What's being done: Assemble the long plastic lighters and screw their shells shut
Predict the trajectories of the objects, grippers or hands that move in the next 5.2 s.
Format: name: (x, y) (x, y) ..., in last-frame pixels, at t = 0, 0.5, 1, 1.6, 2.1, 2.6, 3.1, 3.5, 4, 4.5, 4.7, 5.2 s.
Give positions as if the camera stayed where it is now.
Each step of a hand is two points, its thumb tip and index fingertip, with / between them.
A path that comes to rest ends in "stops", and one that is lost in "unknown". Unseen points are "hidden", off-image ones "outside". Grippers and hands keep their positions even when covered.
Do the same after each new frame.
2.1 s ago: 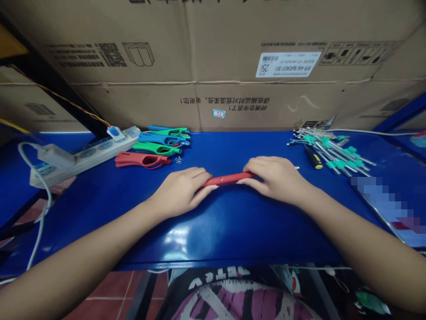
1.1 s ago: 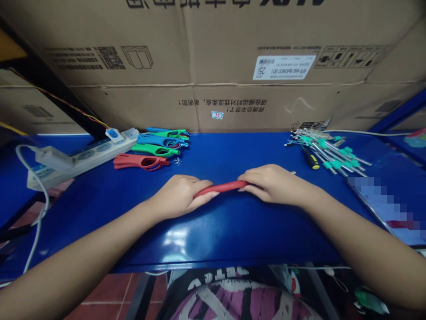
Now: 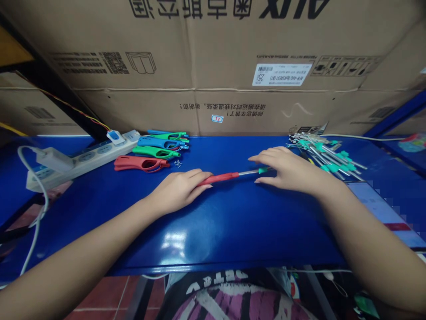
red long lighter: (226, 177) (227, 185) (226, 191) (227, 186) (229, 189) (232, 184) (234, 183) (230, 191) (226, 192) (240, 191) stops
black and yellow screwdriver: (307, 162) (307, 162) (307, 162) (307, 162) (307, 162) (306, 157) (306, 132) (217, 165) (197, 163) (242, 147) (252, 147) (250, 156)
left hand: (210, 187)/(213, 179) (214, 195)/(217, 189) (212, 202)/(214, 191) (214, 196)/(216, 185) (215, 196)/(218, 181) (210, 191)/(213, 181) (212, 190)/(218, 181) (215, 198)/(223, 185) (215, 200)/(223, 190) (221, 203)/(229, 189) (222, 204)/(228, 187) (220, 196)/(221, 188)
right hand: (257, 177)/(250, 165) (238, 188)/(236, 185) (236, 195)/(234, 194) (241, 188)/(242, 187) (246, 189)/(256, 185) (306, 169)/(309, 155) (294, 130)/(297, 137) (224, 170)/(219, 161) (208, 166)/(204, 158) (252, 141)/(247, 144) (267, 133)/(259, 143) (263, 136)/(253, 150)

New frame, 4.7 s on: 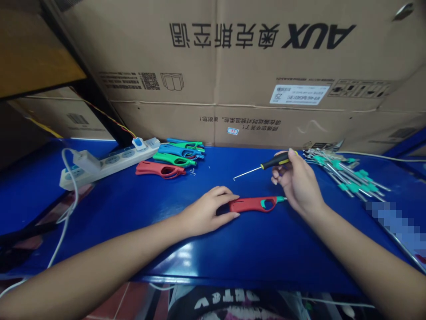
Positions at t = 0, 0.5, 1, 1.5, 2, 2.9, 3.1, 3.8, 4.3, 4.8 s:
red long lighter: (258, 204) (260, 202) (260, 202) (259, 203) (258, 203) (247, 204) (243, 204) (257, 207) stops
black and yellow screwdriver: (275, 161) (276, 170) (277, 170) (280, 172) (283, 173) (287, 188) (279, 196) (283, 181) (278, 187) (277, 188)
left hand: (239, 215)/(244, 199) (238, 207)/(240, 199) (236, 205)/(239, 205) (239, 212)/(238, 209) (239, 214)/(236, 212) (244, 227)/(245, 227) (244, 231)/(245, 232) (237, 219)/(246, 205) stops
right hand: (288, 149)/(278, 157) (285, 151)/(272, 164) (284, 153)/(274, 164) (270, 166)/(273, 164) (269, 172)/(274, 168) (263, 204)/(269, 173) (254, 216)/(255, 183) (260, 191)/(271, 161) (258, 197)/(268, 169) (256, 200)/(266, 170)

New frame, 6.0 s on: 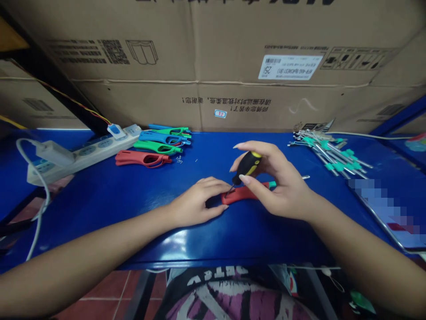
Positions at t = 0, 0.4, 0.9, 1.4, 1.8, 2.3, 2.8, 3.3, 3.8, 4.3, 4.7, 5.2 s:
red long lighter: (245, 192) (252, 193) (256, 191) stops
black and yellow screwdriver: (247, 166) (248, 156) (261, 162) (255, 159) (255, 164) (260, 166) (260, 164) (259, 161) (264, 163) (259, 159) (259, 161) (255, 166)
left hand: (227, 206)/(237, 194) (239, 205)/(248, 197) (241, 203)/(252, 190) stops
right hand: (245, 181)/(237, 147) (243, 167)/(231, 135) (252, 170)/(245, 142) (262, 161)/(246, 137) (258, 168)/(241, 147) (259, 167)/(245, 146) (256, 166)/(245, 144) (263, 163)/(244, 140) (257, 167)/(248, 149) (266, 158)/(246, 138) (259, 161)/(247, 146) (258, 168)/(241, 148)

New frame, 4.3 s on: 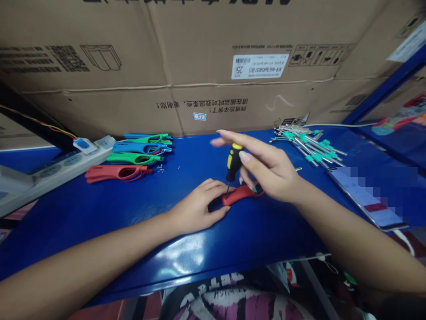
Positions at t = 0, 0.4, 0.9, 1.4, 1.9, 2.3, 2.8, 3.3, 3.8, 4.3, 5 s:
red long lighter: (244, 192) (245, 191) (243, 193) (247, 190) (235, 199) (236, 198) (246, 190) (219, 143) (216, 135) stops
black and yellow screwdriver: (234, 163) (234, 165) (230, 171) (239, 182) (241, 177) (241, 174) (273, 158) (298, 125) (281, 142) (286, 146) (293, 152)
left hand: (229, 207)/(238, 193) (229, 208)/(238, 193) (229, 208)/(237, 194) (231, 206)/(234, 200) (232, 207)/(235, 200) (232, 206)/(236, 198) (225, 202)/(233, 189) (197, 150)/(206, 142) (197, 141)/(201, 136) (165, 132)/(163, 132) (169, 166)/(173, 165)
right hand: (241, 161)/(219, 143) (234, 165)/(221, 151) (233, 173)/(215, 153) (225, 193)/(215, 175) (229, 188)/(219, 174) (228, 187)/(217, 169) (236, 168)/(241, 150) (281, 124)/(285, 125) (276, 151)/(269, 147) (277, 151)/(274, 145) (251, 159)/(249, 161)

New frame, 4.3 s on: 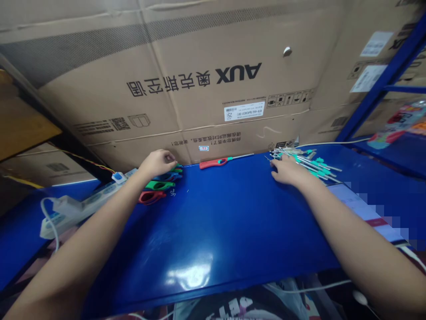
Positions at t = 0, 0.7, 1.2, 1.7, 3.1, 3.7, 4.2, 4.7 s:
black and yellow screwdriver: (276, 168) (283, 172) stops
green lighter shell half: hidden hidden hidden hidden (172, 164) (218, 191) (238, 204) (232, 202)
green lighter shell half: hidden hidden hidden hidden hidden (216, 197) (240, 210) (230, 208)
left hand: (178, 163)/(176, 163) (180, 191)/(183, 190) (165, 170)/(166, 166) (171, 171)/(173, 167) (175, 167)/(177, 165) (247, 219)/(248, 217) (213, 195)/(217, 190) (182, 189)/(184, 190)
right hand: (272, 171)/(270, 167) (248, 181)/(247, 183) (248, 183)/(247, 184) (247, 184)/(247, 184) (248, 184)/(246, 184) (234, 187)/(231, 183) (232, 206)/(232, 194) (236, 213)/(230, 200)

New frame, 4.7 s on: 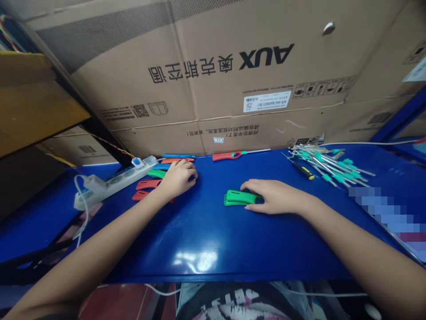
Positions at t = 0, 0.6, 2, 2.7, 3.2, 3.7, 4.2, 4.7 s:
green lighter shell half: (245, 196) (243, 195) (235, 190) (237, 189) (229, 186) stops
green lighter shell half: (242, 202) (242, 201) (240, 205) (243, 204) (238, 202) (230, 199) stops
metal lighter nozzle tube with wires: hidden hidden hidden hidden (304, 144) (247, 181) (245, 189) (258, 199)
left hand: (195, 178)/(196, 180) (216, 195)/(219, 182) (222, 204)/(238, 198) (235, 212)/(239, 201) (229, 209)/(234, 200) (225, 200)/(222, 178) (221, 198)/(221, 184) (227, 198)/(231, 195)
right hand: (248, 207)/(242, 194) (253, 210)/(248, 195) (254, 202)/(251, 200) (315, 169)/(321, 159) (304, 152)/(305, 148) (251, 184)/(248, 183) (251, 191)/(249, 193) (260, 201)/(257, 202)

